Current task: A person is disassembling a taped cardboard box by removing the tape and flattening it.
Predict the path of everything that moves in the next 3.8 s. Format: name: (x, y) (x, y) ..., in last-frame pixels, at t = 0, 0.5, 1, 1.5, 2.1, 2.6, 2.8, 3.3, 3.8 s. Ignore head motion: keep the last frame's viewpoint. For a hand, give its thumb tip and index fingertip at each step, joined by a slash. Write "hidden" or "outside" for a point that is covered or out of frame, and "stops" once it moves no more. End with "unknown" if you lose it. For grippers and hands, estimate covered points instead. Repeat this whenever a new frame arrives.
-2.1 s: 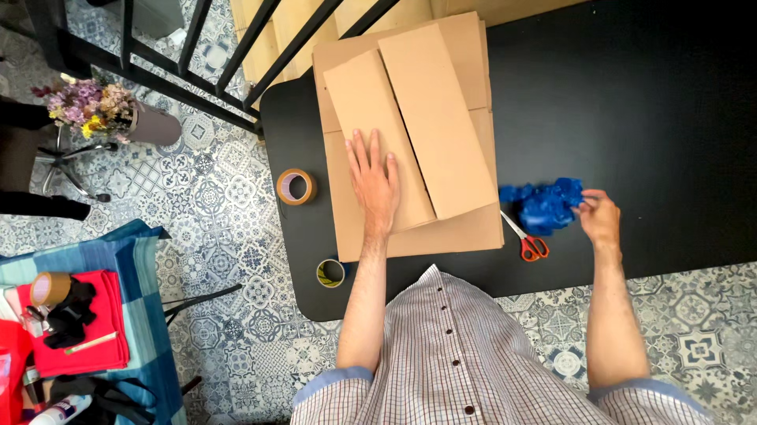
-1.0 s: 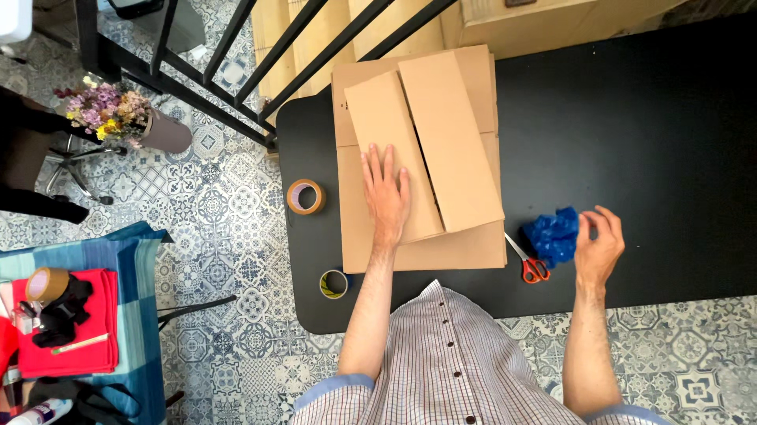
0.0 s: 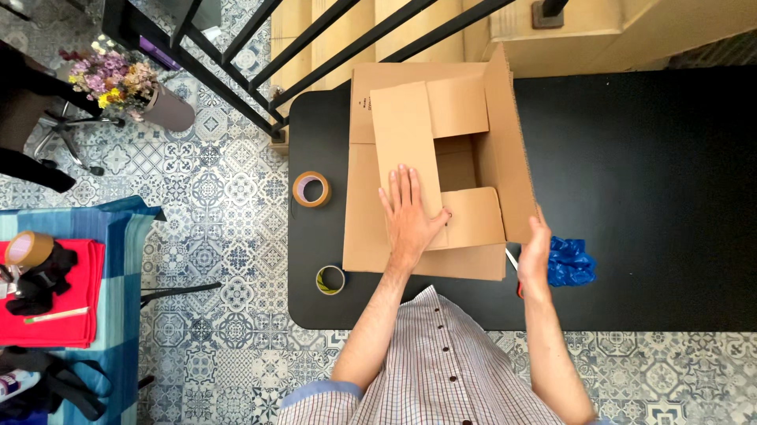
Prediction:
brown cardboard box with printed code: (447, 163) (453, 159) (445, 157) (436, 156) (441, 156) (446, 156) (449, 156) (445, 155) (443, 142)
left hand: (446, 211)/(414, 170) (432, 210)/(399, 163) (414, 218)/(406, 186) (443, 213)/(428, 194) (447, 213)/(429, 194) (443, 219)/(436, 194) (444, 227)/(440, 205) (431, 273)/(435, 258) (375, 245)/(381, 237)
right hand: (535, 217)/(534, 196) (531, 216)/(528, 190) (511, 227)/(528, 195) (438, 160)/(445, 135) (438, 89)/(446, 51) (454, 213)/(451, 195) (458, 218)/(457, 202) (467, 256)/(471, 250) (510, 237)/(494, 224)

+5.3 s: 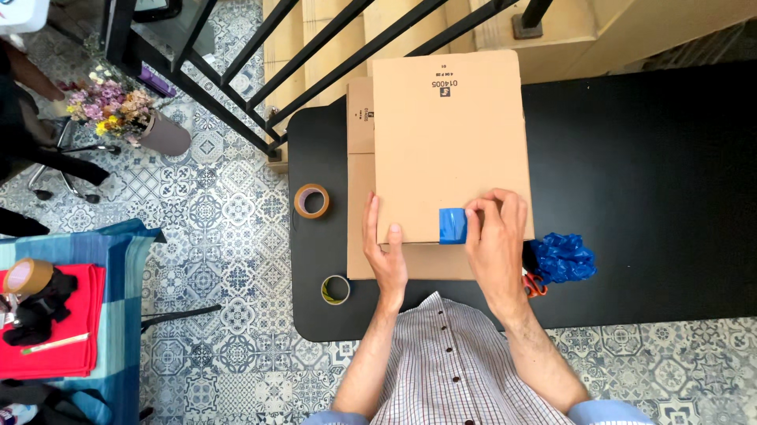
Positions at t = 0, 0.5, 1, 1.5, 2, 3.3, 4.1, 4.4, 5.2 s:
brown cardboard box with printed code: (451, 148) (451, 146) (447, 140) (451, 133) (445, 130) (459, 198) (467, 166) stops
strip of blue tape: (453, 226) (452, 229) (456, 243) (458, 245) (459, 247) (453, 204) (465, 182) (466, 191) (464, 206)
left hand: (395, 223)/(375, 196) (434, 241)/(427, 226) (428, 235)/(421, 221) (439, 228)/(429, 214) (433, 226)/(424, 212) (408, 176)/(369, 154) (438, 143)/(422, 115) (434, 140)/(417, 113) (433, 140)/(414, 113)
right hand: (469, 211)/(472, 213) (467, 225)/(466, 228) (474, 248)/(472, 250) (464, 249)/(471, 256) (470, 257)/(471, 258) (492, 173)/(498, 162) (484, 125)/(477, 116) (489, 148)/(507, 133) (464, 191)/(470, 186)

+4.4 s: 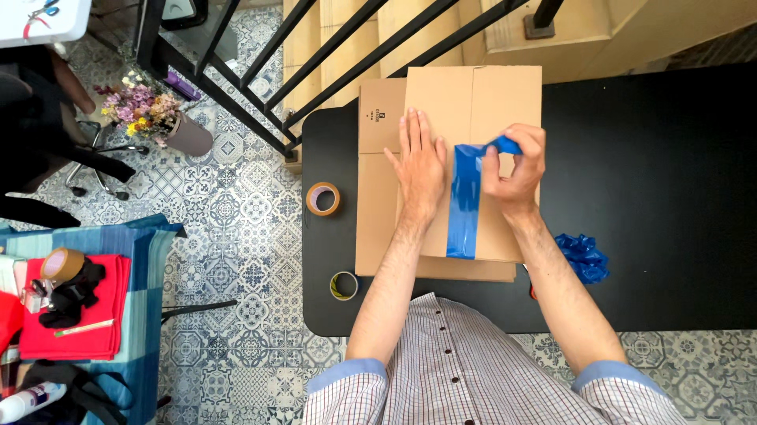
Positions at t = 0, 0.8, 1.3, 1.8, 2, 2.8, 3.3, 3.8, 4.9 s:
crumpled wad of blue tape: (583, 257) (583, 257) (583, 257) (583, 257) (583, 257) (579, 259) (582, 258) (567, 230) (618, 231)
strip of blue tape: (468, 189) (467, 203) (478, 226) (466, 247) (471, 270) (601, 267) hidden hidden hidden
left hand: (440, 139)/(423, 113) (439, 140)/(421, 113) (436, 140)/(421, 113) (478, 156)/(446, 114) stops
right hand: (492, 146)/(508, 131) (466, 188)/(473, 184) (482, 216)/(501, 208) (475, 253)/(473, 241) (475, 286)/(474, 271) (591, 266)/(597, 270) (593, 258)/(597, 252) (593, 242)/(590, 234) (504, 256)/(514, 224)

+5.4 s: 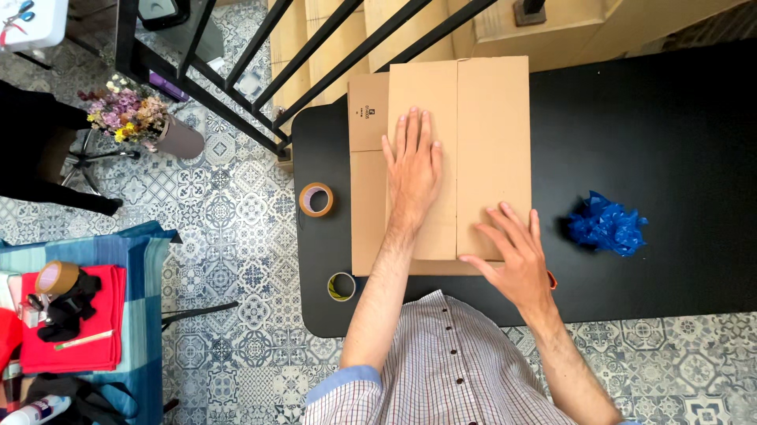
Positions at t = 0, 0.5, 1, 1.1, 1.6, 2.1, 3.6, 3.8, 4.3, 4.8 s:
brown cardboard box with printed code: (458, 159) (457, 158) (469, 158) (471, 157) (471, 156) (473, 156) (468, 136) (468, 133) (465, 142) (482, 147)
left hand: (437, 145)/(428, 114) (439, 145)/(426, 116) (463, 165)/(423, 117) (462, 167)/(424, 117) (382, 134)/(373, 108) (439, 266)/(457, 235) (443, 200)/(430, 184) (445, 224)/(433, 202) (419, 273)/(366, 242) (438, 281)/(416, 248)
right hand: (460, 258)/(476, 227) (467, 259)/(476, 225) (561, 266)/(569, 221) (567, 263)/(571, 222) (566, 264)/(565, 228) (510, 269)/(493, 267) (468, 205)/(473, 186) (471, 221)/(477, 207) (580, 292)/(609, 270) (543, 215)/(561, 186)

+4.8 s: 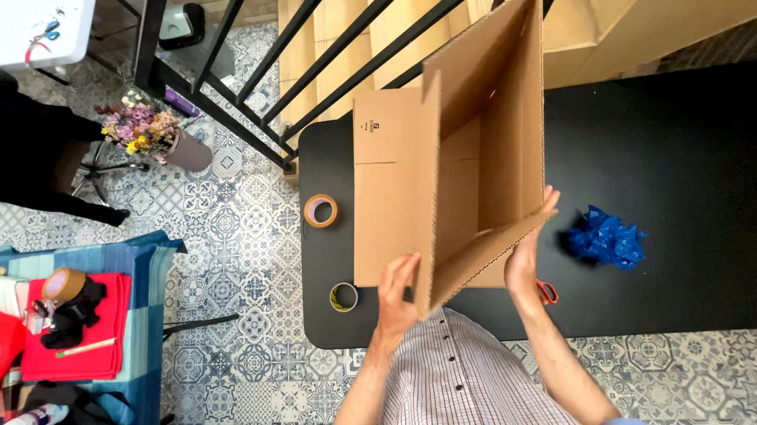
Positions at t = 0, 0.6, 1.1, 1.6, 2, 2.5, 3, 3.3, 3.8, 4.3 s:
brown cardboard box with printed code: (483, 159) (492, 192) (503, 188) (442, 197) (434, 178) (441, 184) (474, 164) stops
left hand: (440, 289)/(419, 256) (485, 326)/(493, 283) (415, 302)/(440, 274) (398, 295)/(420, 271) (405, 283)/(416, 251) (438, 288)/(422, 251) (503, 315)/(506, 320) (569, 320)/(556, 337) (649, 334)/(644, 341) outside
right hand: (543, 224)/(560, 197) (503, 250)/(522, 198) (568, 272)/(574, 215) (513, 249)/(522, 239) (490, 234)/(502, 216) (497, 266)/(503, 246) outside outside outside outside

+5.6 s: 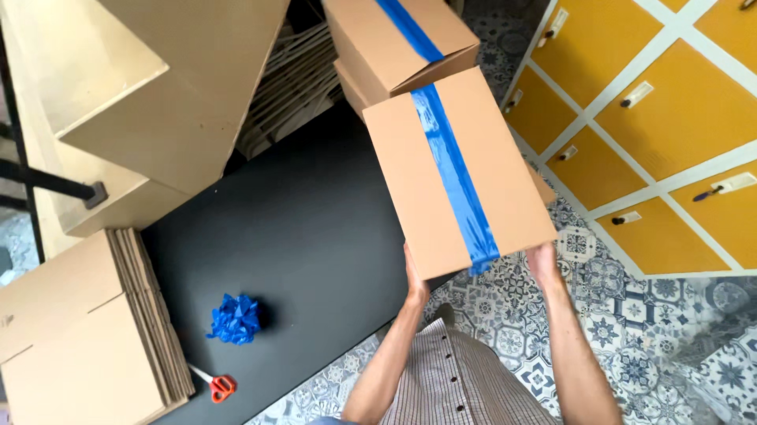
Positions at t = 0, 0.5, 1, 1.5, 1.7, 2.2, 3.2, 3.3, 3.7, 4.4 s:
brown cardboard box with blue tape: (457, 172) (315, 228) (200, 397) outside outside (65, 385) outside outside outside outside
strip of blue tape: (455, 174) (299, 239) outside outside outside (0, 424) outside outside outside outside
left hand: (408, 240)/(415, 231) (302, 313)/(305, 300) outside outside outside outside outside outside outside outside
right hand: (539, 218)/(526, 208) (391, 237)/(384, 233) (243, 341)/(242, 339) (169, 393)/(172, 391) (143, 396)/(147, 394) unknown

